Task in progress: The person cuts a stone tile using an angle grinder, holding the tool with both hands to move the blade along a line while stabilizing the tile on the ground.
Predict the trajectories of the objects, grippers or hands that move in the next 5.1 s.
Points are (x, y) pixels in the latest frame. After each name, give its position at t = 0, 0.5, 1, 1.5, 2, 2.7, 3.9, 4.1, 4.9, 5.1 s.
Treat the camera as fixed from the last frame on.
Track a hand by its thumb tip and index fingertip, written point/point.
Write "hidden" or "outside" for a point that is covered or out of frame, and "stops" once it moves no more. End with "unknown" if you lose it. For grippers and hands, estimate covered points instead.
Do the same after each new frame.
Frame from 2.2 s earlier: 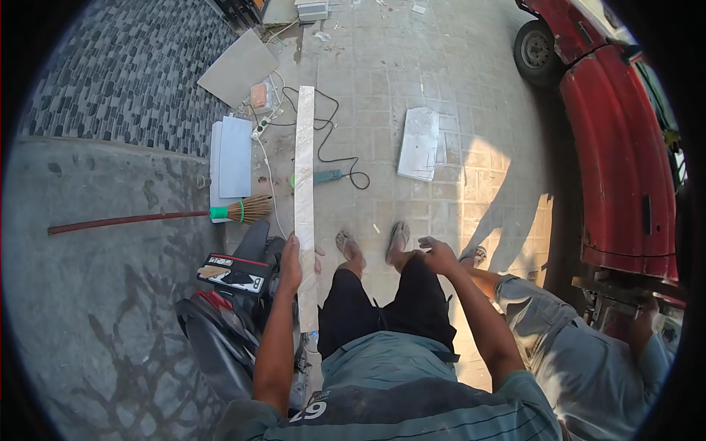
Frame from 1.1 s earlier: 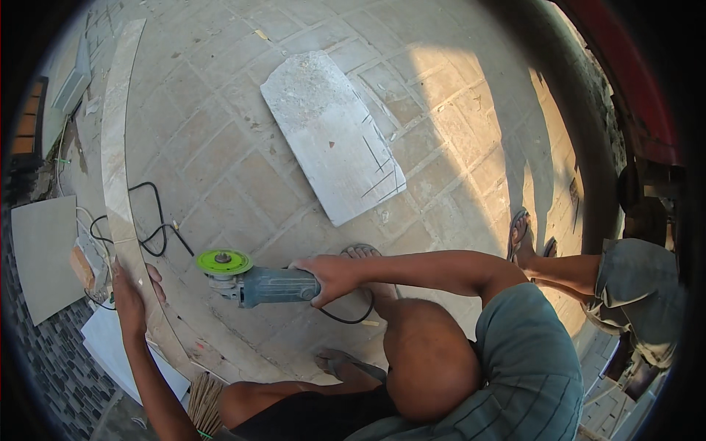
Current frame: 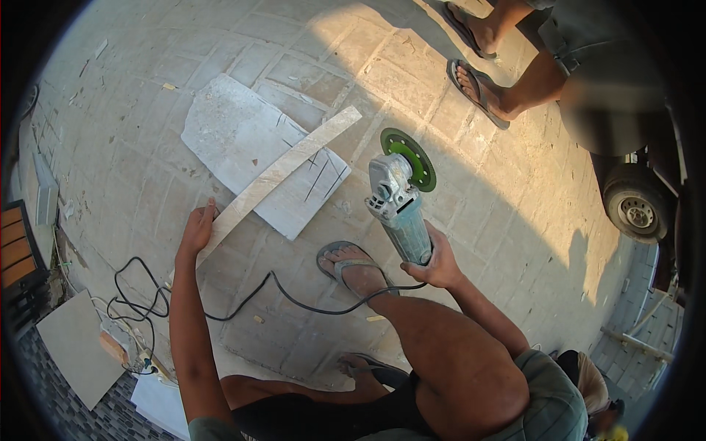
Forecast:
long beige stone tile strip: (265, 184) (268, 178) (272, 174) stops
teal angle grinder with green disc: (402, 209) (414, 202) (428, 186) (439, 184) (424, 174) (429, 168) (368, 140) stops
left hand: (211, 197)/(212, 224) (233, 187)/(213, 176) (335, 225)/(325, 199) (403, 250)/(403, 219) (399, 261)/(399, 217) (330, 149)/(316, 124) (323, 148)/(310, 129) stops
right hand: (404, 268)/(403, 226) (409, 258)/(411, 222) (402, 221)/(406, 199) (419, 181)/(406, 178) (407, 193)/(401, 188) (403, 208)/(416, 184) (350, 175)/(365, 154) stops

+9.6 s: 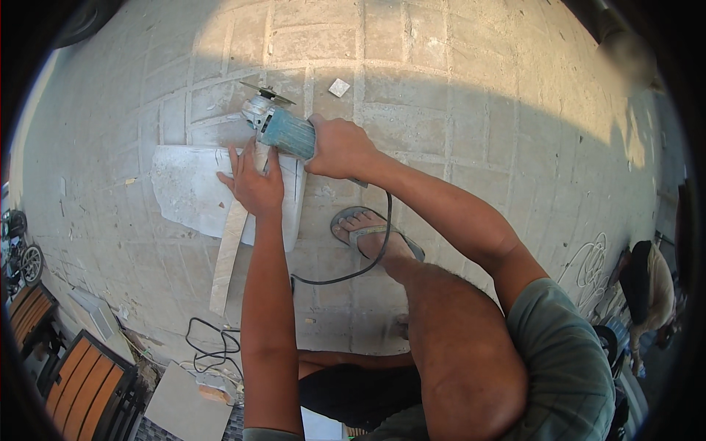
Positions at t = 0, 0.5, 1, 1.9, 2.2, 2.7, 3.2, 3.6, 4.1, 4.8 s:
teal angle grinder with green disc: (291, 133) (290, 133) (292, 133) (285, 131) (281, 129) (287, 132) (289, 132) (290, 131) (290, 132) (272, 129)
right hand: (313, 165)/(319, 134) (313, 163)/(319, 133) (316, 162)/(321, 135) (307, 159)/(312, 130) (303, 158)/(308, 128) (310, 159)/(315, 130) (310, 163)/(317, 132) (310, 163)/(317, 132) (310, 162)/(317, 131) (291, 158)/(299, 126)

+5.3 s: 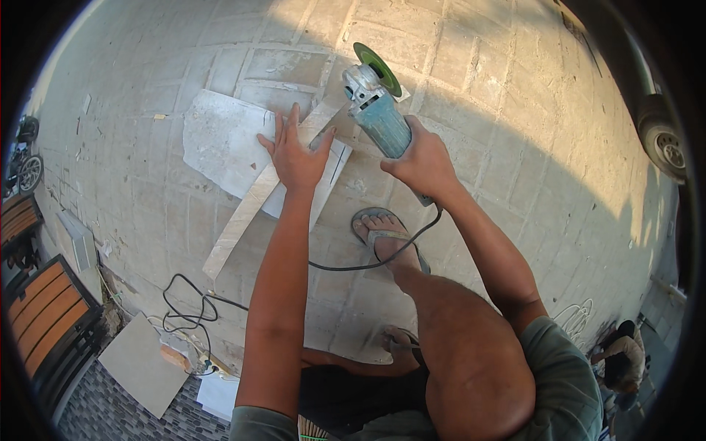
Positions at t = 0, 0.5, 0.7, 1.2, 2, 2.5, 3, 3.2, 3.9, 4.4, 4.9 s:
long beige stone tile strip: (267, 180) (268, 182) (268, 182) (267, 184) (287, 197) (228, 184) (208, 179) (218, 182) (269, 150) (264, 159) (251, 161)
teal angle grinder with green disc: (384, 121) (427, 153) (433, 153) (433, 154) (434, 163) (436, 165) (433, 167) (433, 164) (443, 158) (444, 143) (439, 140)
left hand: (328, 131)/(296, 106) (254, 240)/(244, 237) (254, 251)/(260, 248) (245, 216)/(241, 219) (292, 240)/(294, 250) (253, 211)/(267, 222) (226, 187)/(246, 195) (228, 185)/(250, 191) (293, 154)/(310, 158) (325, 163)/(324, 177) (450, 242)/(440, 209)
right hand: (385, 165)/(399, 126) (422, 187)/(434, 158) (426, 189)/(437, 161) (427, 192)/(437, 164) (427, 199)/(440, 172) (428, 202)/(439, 173) (426, 203)/(436, 173) (427, 201)/(437, 173) (438, 197)/(447, 168) (439, 187)/(446, 152) (431, 173)/(430, 152)

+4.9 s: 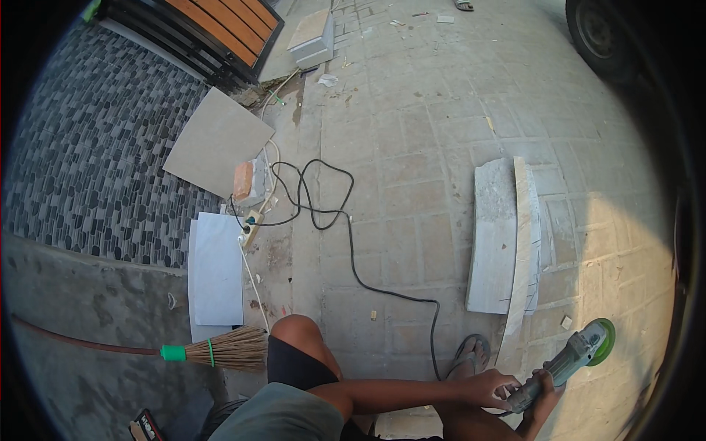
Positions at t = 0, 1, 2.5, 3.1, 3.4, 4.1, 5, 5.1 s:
teal angle grinder with green disc: (563, 366) (512, 309) (390, 219) (382, 223) (380, 223) (385, 228) stops
left hand: (505, 408)/(518, 390) (482, 367)/(478, 353) (397, 356)/(390, 337) (405, 361)/(395, 347) (404, 366)/(395, 352) (410, 381)/(416, 358) (434, 346)/(433, 328) (434, 346)/(433, 328)
right hand: (543, 373)/(548, 364) (513, 312)/(518, 299) (398, 246)/(411, 223) (390, 249)/(404, 222) (388, 250)/(403, 224) (431, 321)/(457, 298) (446, 354)/(457, 345) (447, 354)/(457, 345)

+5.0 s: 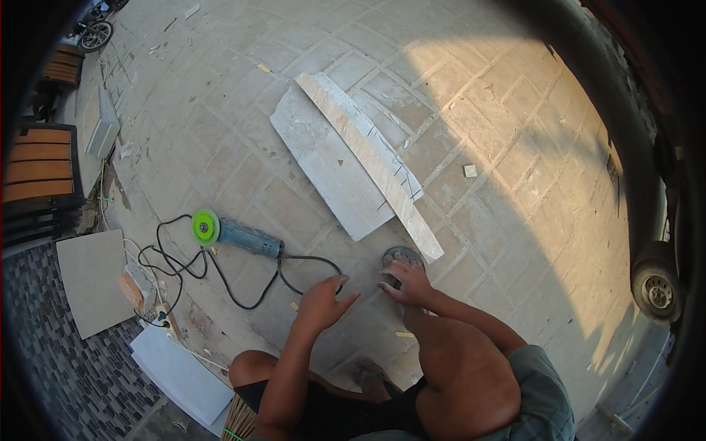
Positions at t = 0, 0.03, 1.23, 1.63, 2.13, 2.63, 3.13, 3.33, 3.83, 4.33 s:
left hand: (357, 294)/(345, 279) (357, 294)/(345, 279) (362, 298)/(349, 282) (357, 303)/(343, 291) (360, 303)/(347, 289) (361, 302)/(349, 292) (359, 307)/(347, 297) (359, 303)/(347, 291) (359, 315)/(347, 298) (356, 313)/(345, 295)
right hand: (380, 287)/(383, 272) (380, 286)/(383, 271) (389, 263)/(391, 259) (390, 261)/(392, 258) (393, 256)/(394, 254) (393, 254)/(394, 252) (392, 258)/(394, 255) (394, 254)/(394, 252) (393, 262)/(393, 259) (383, 261)/(385, 257)

